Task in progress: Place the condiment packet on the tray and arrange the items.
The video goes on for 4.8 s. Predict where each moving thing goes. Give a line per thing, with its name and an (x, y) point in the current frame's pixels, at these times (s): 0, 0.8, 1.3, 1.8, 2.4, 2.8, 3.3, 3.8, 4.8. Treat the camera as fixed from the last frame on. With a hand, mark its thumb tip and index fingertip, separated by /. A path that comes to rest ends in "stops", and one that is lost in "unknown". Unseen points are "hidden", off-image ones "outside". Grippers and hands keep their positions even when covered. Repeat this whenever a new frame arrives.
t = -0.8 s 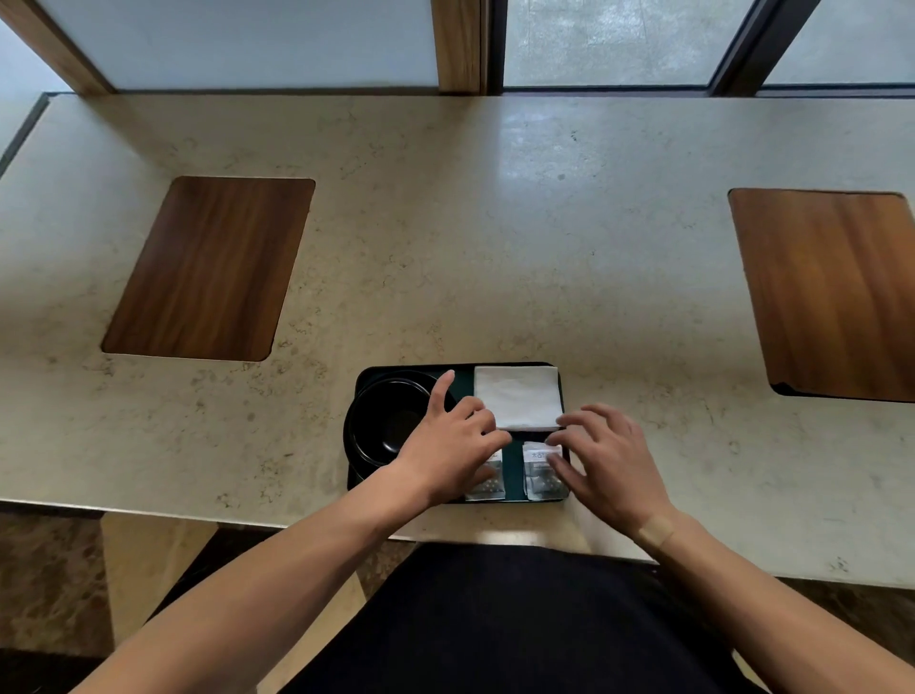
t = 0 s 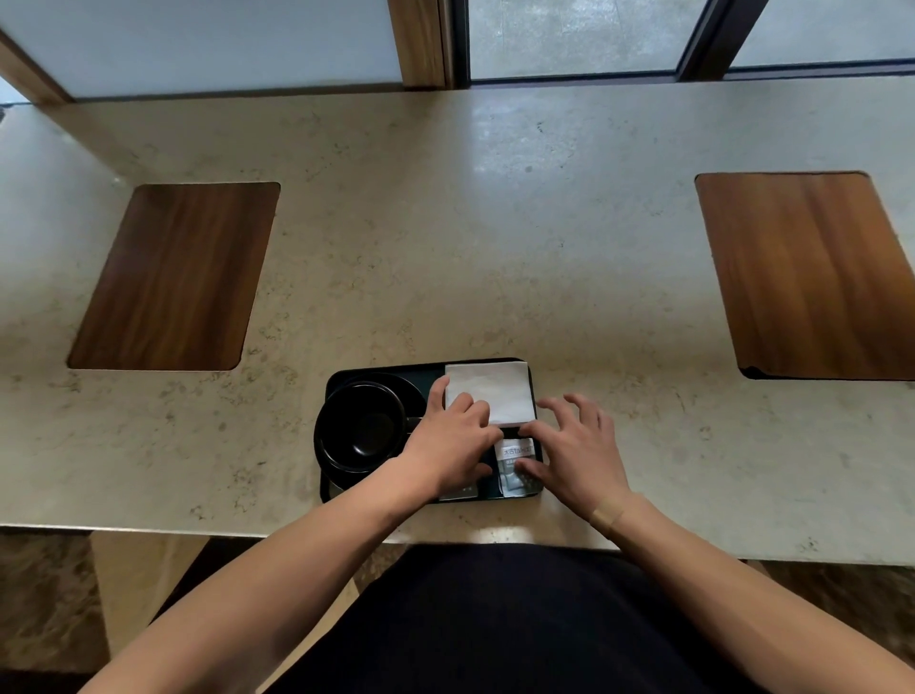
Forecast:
left hand: (489, 463)/(493, 432) (480, 448)/(488, 428) (497, 455)/(498, 422) (491, 448)/(486, 425) (490, 453)/(482, 431) (496, 449)/(486, 432) (495, 453)/(486, 435) (496, 462)/(485, 441) (412, 452)/(405, 433)
right hand: (520, 464)/(530, 438) (524, 462)/(538, 443) (527, 466)/(541, 445) (522, 460)/(535, 438) (520, 470)/(530, 433) (520, 471)/(527, 433) (521, 470)/(528, 434) (521, 469)/(527, 436) (491, 464)/(497, 447)

